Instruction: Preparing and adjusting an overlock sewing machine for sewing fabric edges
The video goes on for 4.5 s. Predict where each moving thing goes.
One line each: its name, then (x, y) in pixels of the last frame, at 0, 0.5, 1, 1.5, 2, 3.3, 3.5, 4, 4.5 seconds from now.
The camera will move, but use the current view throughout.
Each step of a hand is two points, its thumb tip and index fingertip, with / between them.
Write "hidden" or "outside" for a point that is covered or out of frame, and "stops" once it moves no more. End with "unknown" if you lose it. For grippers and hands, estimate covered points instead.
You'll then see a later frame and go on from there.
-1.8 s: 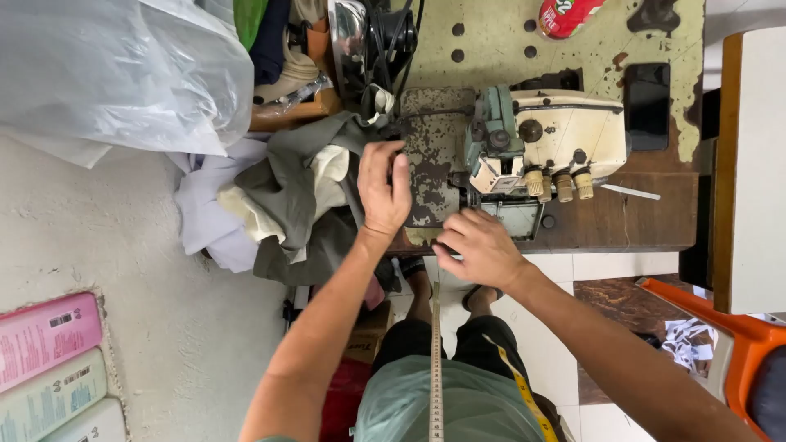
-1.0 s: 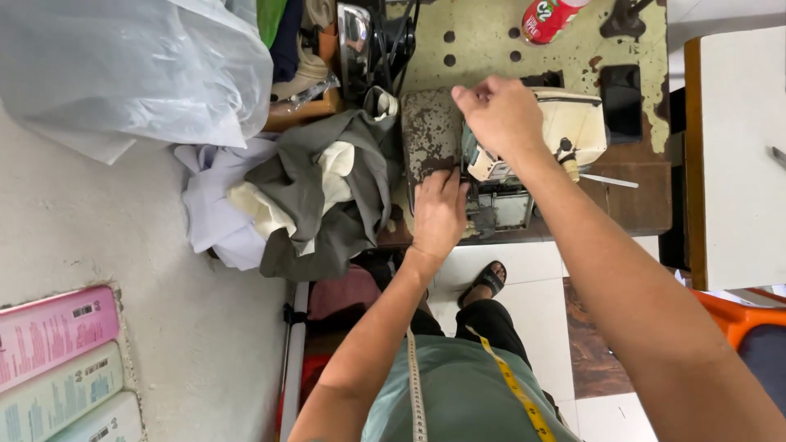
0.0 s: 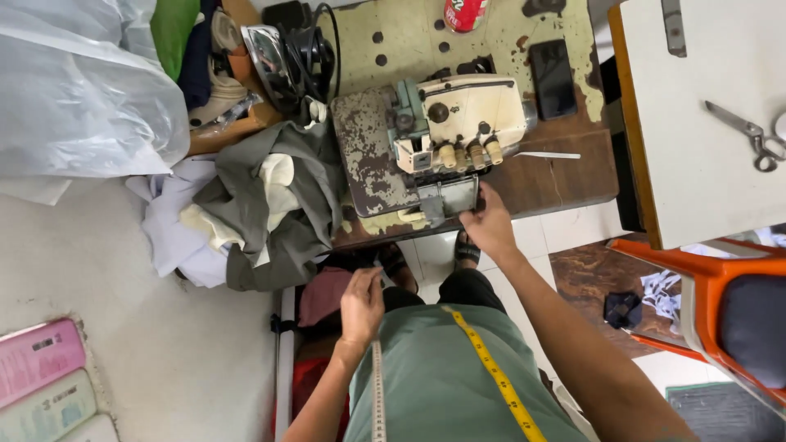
gray trousers with cream pocket lining: (265, 203) (265, 203) (265, 203) (324, 221) (321, 218) (324, 192) (323, 191) (323, 193) (331, 199)
gray hinged front cover of the overlock machine: (450, 199) (449, 177) stops
left hand: (378, 276)/(382, 270) (431, 263)/(434, 253) (280, 215)/(240, 187) (391, 280)/(389, 270) (341, 213)/(341, 208) (387, 181)/(362, 193) (374, 180)/(363, 191) (366, 188)/(363, 196) (387, 198)/(381, 192)
right hand: (464, 215)/(482, 184) (478, 178)/(463, 184) (559, 196)/(560, 176) (414, 243)/(408, 250) (385, 236)/(381, 233) (402, 249)/(393, 226) (397, 250)/(388, 229) (383, 213)/(382, 213) (406, 218)/(404, 221)

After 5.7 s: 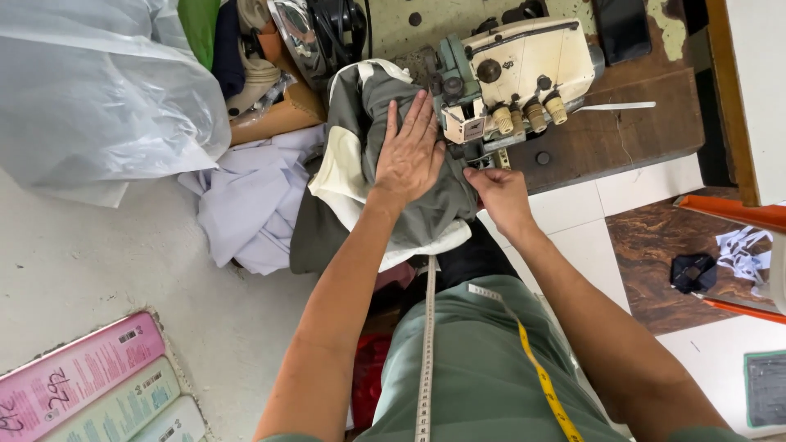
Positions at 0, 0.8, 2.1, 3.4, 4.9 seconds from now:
gray trousers with cream pocket lining: (383, 169) (383, 177) (372, 154) stops
left hand: (444, 143)/(440, 104) (382, 227)/(358, 215) (470, 185)/(461, 174) (450, 175)/(448, 164) (455, 181)/(449, 163)
right hand: (469, 171)/(468, 192) (458, 223)/(454, 215) (464, 192)/(453, 197) (467, 203)/(468, 202) (467, 206)/(458, 215)

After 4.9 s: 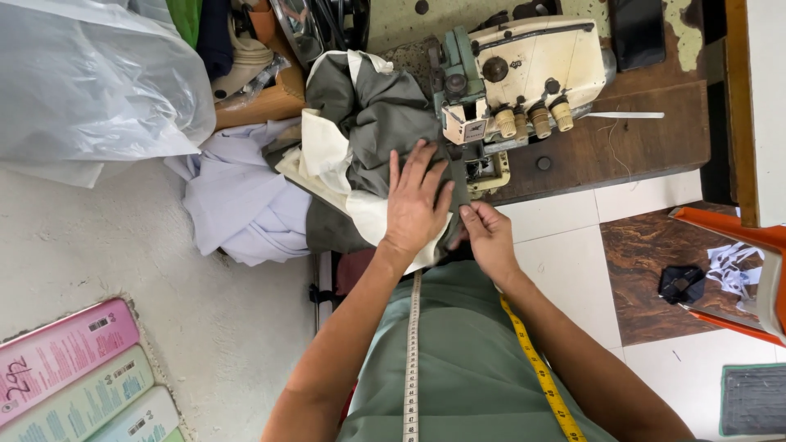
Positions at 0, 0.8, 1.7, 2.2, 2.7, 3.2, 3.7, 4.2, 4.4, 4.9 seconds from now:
left hand: (451, 182)/(446, 162) (444, 159)/(434, 126) (410, 194)/(391, 168) (472, 228)/(470, 224) (455, 195)/(451, 178) (456, 180)/(443, 155) (459, 260)/(454, 272) (432, 223)/(427, 203) (428, 223)/(434, 239) (459, 198)/(461, 189)
right hand: (463, 209)/(452, 216) (463, 186)/(458, 194) (463, 214)/(460, 227) (467, 214)/(458, 220) (464, 213)/(460, 224) (462, 196)/(458, 209) (468, 206)/(463, 215) (458, 208)/(455, 220) (467, 209)/(463, 215) (467, 202)/(461, 210)

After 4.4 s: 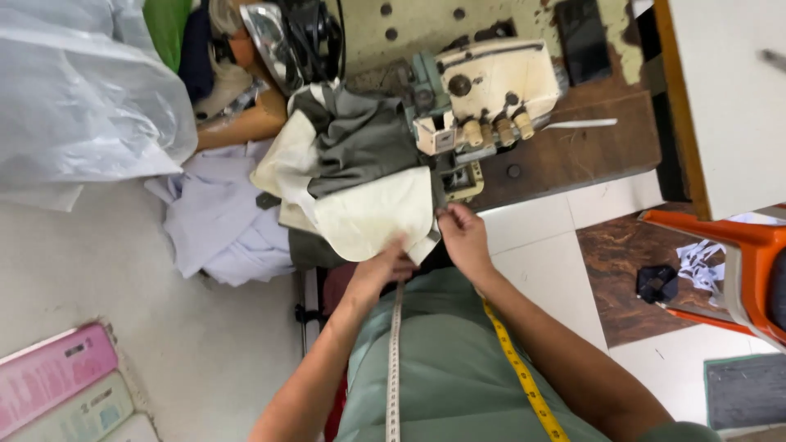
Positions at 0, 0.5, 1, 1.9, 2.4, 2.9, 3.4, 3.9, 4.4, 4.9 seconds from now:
gray trousers with cream pocket lining: (350, 172) (343, 167) (339, 164) (339, 161) stops
left hand: (403, 228)/(411, 245) (431, 203)/(433, 194) (424, 189)/(426, 185) (434, 208)/(434, 179) (431, 198)/(428, 172) (429, 191)/(425, 165) (424, 200)/(431, 172) (425, 198)/(428, 193) (438, 200)/(431, 181) (419, 188)/(431, 188)
right hand: (441, 215)/(437, 221) (440, 208)/(436, 216) (434, 197)/(432, 197) (440, 184)/(438, 190) (436, 176)/(438, 190) (436, 175)/(439, 188) (435, 188)/(431, 189) (429, 199)/(429, 207) (440, 187)/(438, 193) (440, 188)/(441, 197)

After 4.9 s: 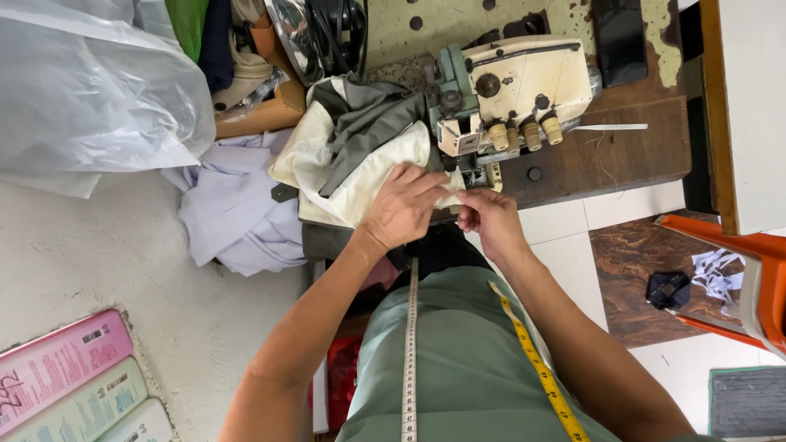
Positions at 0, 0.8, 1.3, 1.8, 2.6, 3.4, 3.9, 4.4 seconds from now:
gray trousers with cream pocket lining: (356, 157) (358, 157) (352, 152) (346, 148) (360, 136) (351, 125) (337, 146) (334, 156)
metal tailor's scissors: hidden hidden hidden hidden outside (754, 136) (683, 174) (497, 288)
left hand: (436, 194)/(449, 194) (440, 200)/(444, 193) (431, 178)/(440, 172) (427, 164)/(436, 156) (426, 141)/(436, 128) (421, 130)/(436, 116) (411, 133)/(421, 122) (409, 137)/(417, 125)
right hand: (458, 192)/(458, 201) (455, 198)/(462, 215) (453, 187)/(456, 202) (455, 176)/(457, 198) (777, 137)/outside unknown

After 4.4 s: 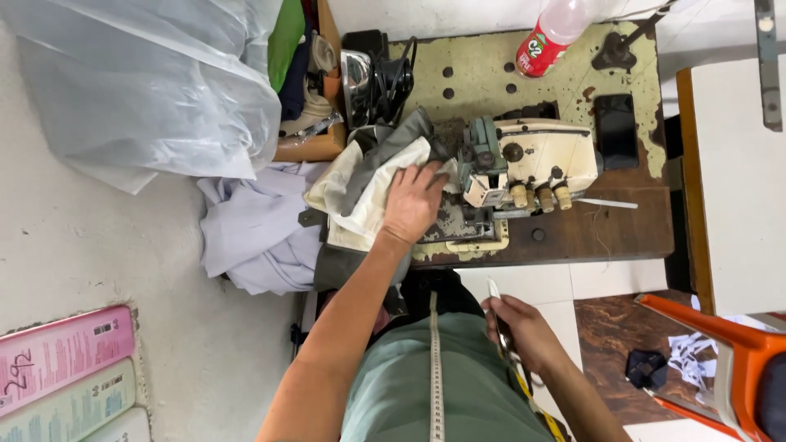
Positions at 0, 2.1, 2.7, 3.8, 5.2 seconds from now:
gray trousers with cream pocket lining: (368, 190) hidden (548, 328) (562, 323) (622, 377)
metal tailor's scissors: (506, 331) (717, 203) (735, 229) stops
right hand: (492, 299)/(484, 309) (736, 220)/(737, 198) (540, 318)/(528, 315) (591, 342)/(596, 342) (655, 351)/(652, 335)

